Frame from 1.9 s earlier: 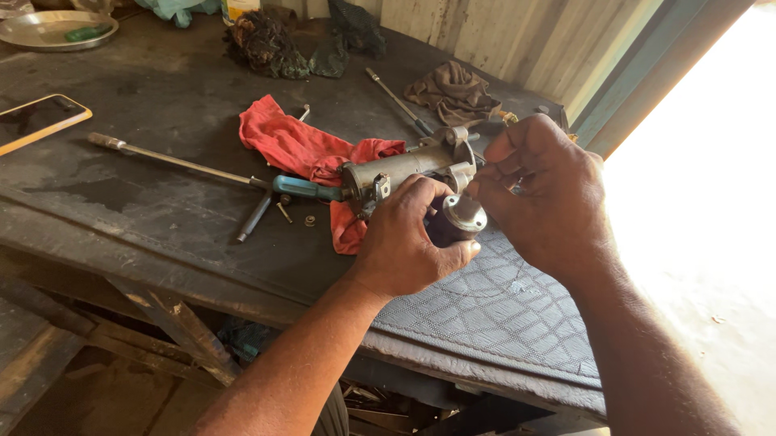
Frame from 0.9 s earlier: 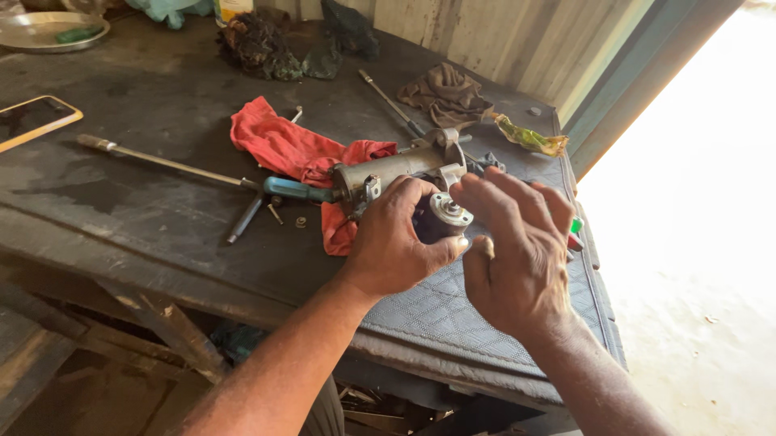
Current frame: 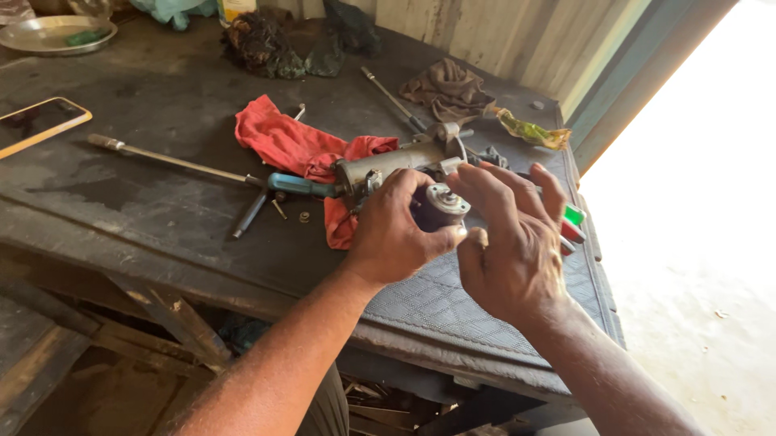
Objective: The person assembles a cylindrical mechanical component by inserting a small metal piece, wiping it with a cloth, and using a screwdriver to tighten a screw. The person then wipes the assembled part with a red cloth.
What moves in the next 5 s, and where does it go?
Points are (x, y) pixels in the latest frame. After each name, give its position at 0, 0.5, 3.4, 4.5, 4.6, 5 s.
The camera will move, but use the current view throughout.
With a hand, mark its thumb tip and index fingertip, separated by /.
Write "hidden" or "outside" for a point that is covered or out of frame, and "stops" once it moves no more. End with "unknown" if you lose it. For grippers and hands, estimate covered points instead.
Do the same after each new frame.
red cloth: (297, 145) (297, 145) (622, 306) (495, 238) (469, 261) (490, 229)
right hand: (480, 231)/(469, 167) (492, 240)/(485, 178) outside (515, 277)/(497, 256) (504, 304)/(483, 280) (513, 262)/(504, 244)

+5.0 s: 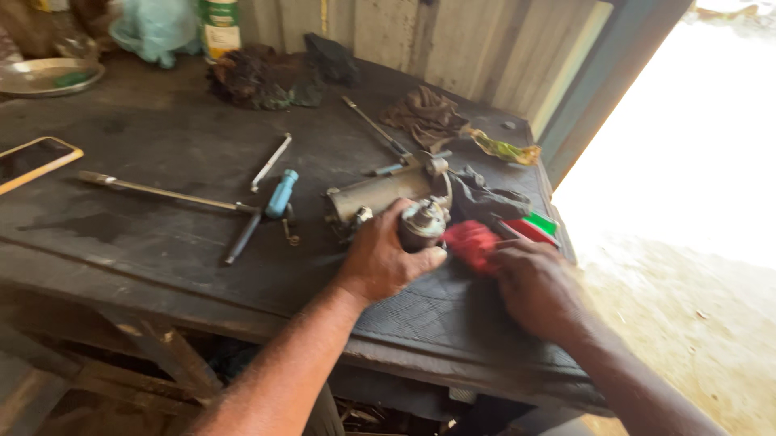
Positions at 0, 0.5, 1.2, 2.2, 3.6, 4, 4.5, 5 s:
small cylindrical metal solenoid: (422, 226) (428, 227) (488, 215) (463, 219) (455, 219) (454, 219) (449, 213) (447, 213)
metal starter motor body: (382, 196) (382, 196) (382, 196) (388, 214) (396, 222) stops
red cloth: (473, 245) (551, 275) stops
left hand: (445, 253)/(429, 216) (452, 242)/(436, 209) (435, 190)/(422, 172) (398, 139)/(374, 145) (408, 155)/(394, 142) (399, 162)/(410, 160) (413, 172)/(418, 165) (414, 174)/(417, 167)
right hand: (497, 274)/(487, 258) (415, 272)/(431, 222) (469, 233)/(470, 213) (449, 238)/(453, 225) (466, 230)/(446, 211) (463, 232)/(446, 211) (445, 232)/(453, 199) (434, 237)/(455, 198)

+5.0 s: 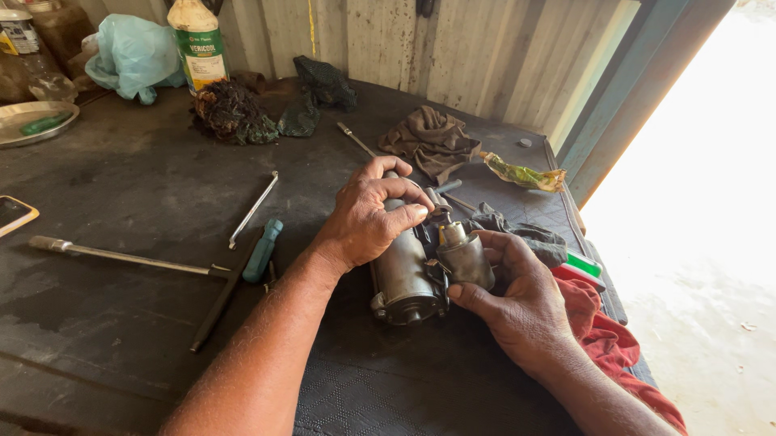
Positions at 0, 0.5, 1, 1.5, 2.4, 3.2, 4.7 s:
right hand: (451, 290)/(472, 238) (448, 292)/(478, 233) (451, 289)/(479, 236) (452, 286)/(474, 238) (453, 282)/(475, 238) (474, 262)/(486, 249) (472, 266)/(491, 256)

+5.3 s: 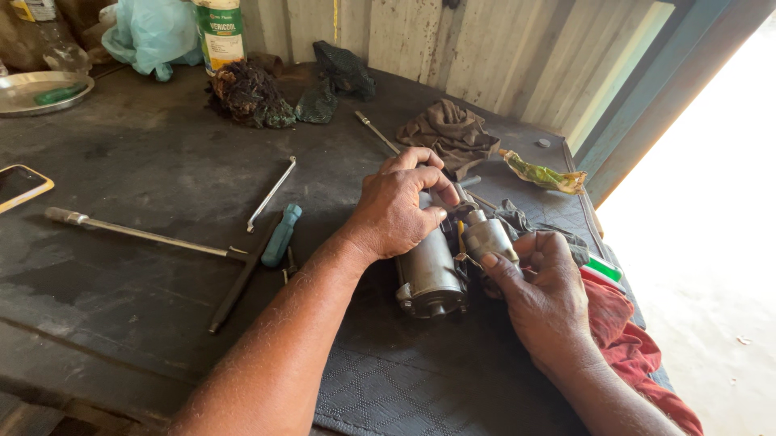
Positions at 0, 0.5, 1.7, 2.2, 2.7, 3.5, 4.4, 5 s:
small cylindrical metal solenoid: (489, 242) (492, 243) (494, 243) (493, 243) (489, 242) (475, 237) (475, 263) (476, 298)
metal starter motor body: (428, 262) (430, 262) (434, 261) (434, 262) (433, 262) (417, 257) (405, 257) (415, 278)
left hand: (443, 214)/(450, 202) (443, 213)/(450, 200) (438, 204)/(455, 193) (435, 198)/(453, 187) (434, 198)/(454, 185) (436, 174)/(424, 153) (412, 154)/(417, 139) (401, 184)/(441, 178)
right hand: (489, 257)/(512, 253) (480, 266)/(524, 252) (483, 275)/(518, 242) (485, 276)/(513, 241) (481, 276)/(511, 242) (473, 286)/(499, 233) (491, 291)/(494, 237) (475, 347)/(505, 268)

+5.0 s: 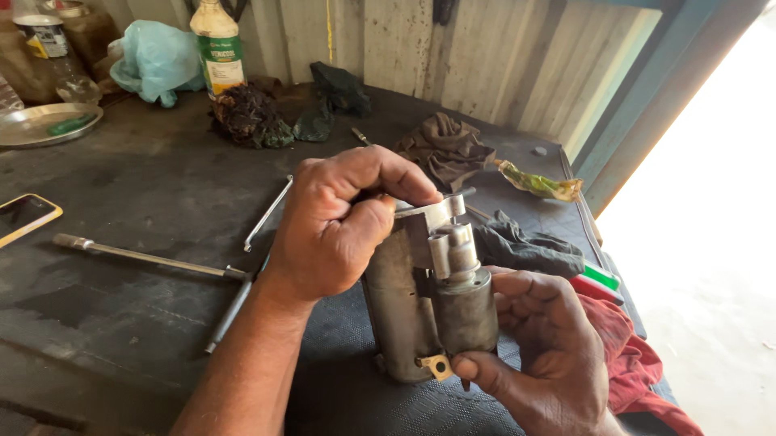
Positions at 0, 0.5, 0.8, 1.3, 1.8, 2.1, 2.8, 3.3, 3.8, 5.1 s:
small cylindrical metal solenoid: (466, 312) (470, 328) (473, 333) (469, 332) (474, 332) (475, 335) (475, 331) (470, 313) (460, 305) (454, 292)
metal starter motor body: (401, 294) (407, 304) (410, 308) (409, 305) (409, 306) (409, 307) (412, 316) (436, 299) (426, 270) (410, 247)
left hand: (382, 204)/(422, 197) (385, 212)/(422, 216) (387, 228)/(423, 224) (390, 204)/(424, 212) (387, 217)/(419, 223) (390, 220)/(422, 219) (425, 232)/(434, 216) (500, 387)/(485, 219) (464, 380)/(488, 229) (452, 350)/(469, 208)
right hand: (465, 362)/(494, 281) (470, 372)/(503, 294) (470, 374)/(501, 298) (465, 374)/(500, 297) (479, 368)/(492, 291) (498, 368)/(484, 287) (507, 357)/(496, 256) (504, 334)/(499, 236) (499, 325)/(493, 225) (444, 311)/(478, 235)

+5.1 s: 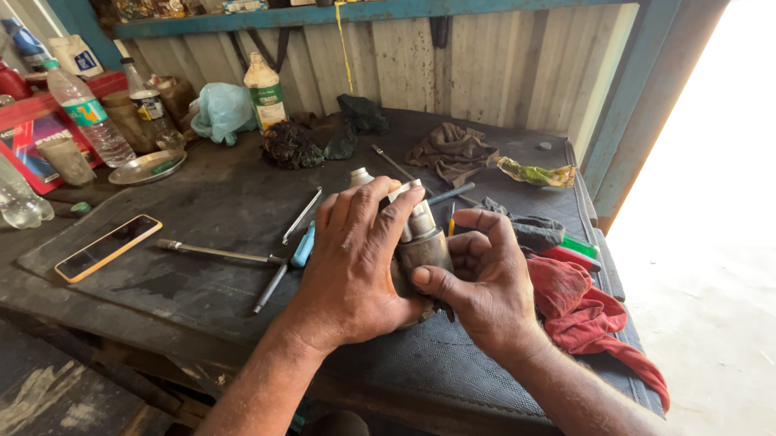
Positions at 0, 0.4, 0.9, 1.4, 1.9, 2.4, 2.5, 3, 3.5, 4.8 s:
small cylindrical metal solenoid: (427, 257) (429, 254) (432, 280) (428, 297) (473, 280) (492, 281) (495, 281) (513, 282) hidden hidden
metal starter motor body: (390, 224) (391, 218) (383, 216) (389, 232) (440, 205) (464, 206) (453, 211) (442, 208) (472, 303) hidden
left hand: (428, 303)/(417, 186) (430, 301)/(423, 191) (426, 320)/(430, 247) (429, 332)/(421, 268) (462, 330)/(475, 252) (527, 294)/(559, 230) (522, 297)/(546, 241) (504, 284)/(516, 216) (508, 299)/(546, 207) (524, 294)/(560, 203)
right hand: (422, 273)/(456, 216) (423, 272)/(455, 211) (417, 310)/(450, 187) (409, 340)/(421, 202) (476, 314)/(489, 197) (527, 285)/(522, 201) (512, 284)/(508, 200) (473, 282)/(463, 217) (217, 268)/(207, 241) (306, 287)/(289, 291)

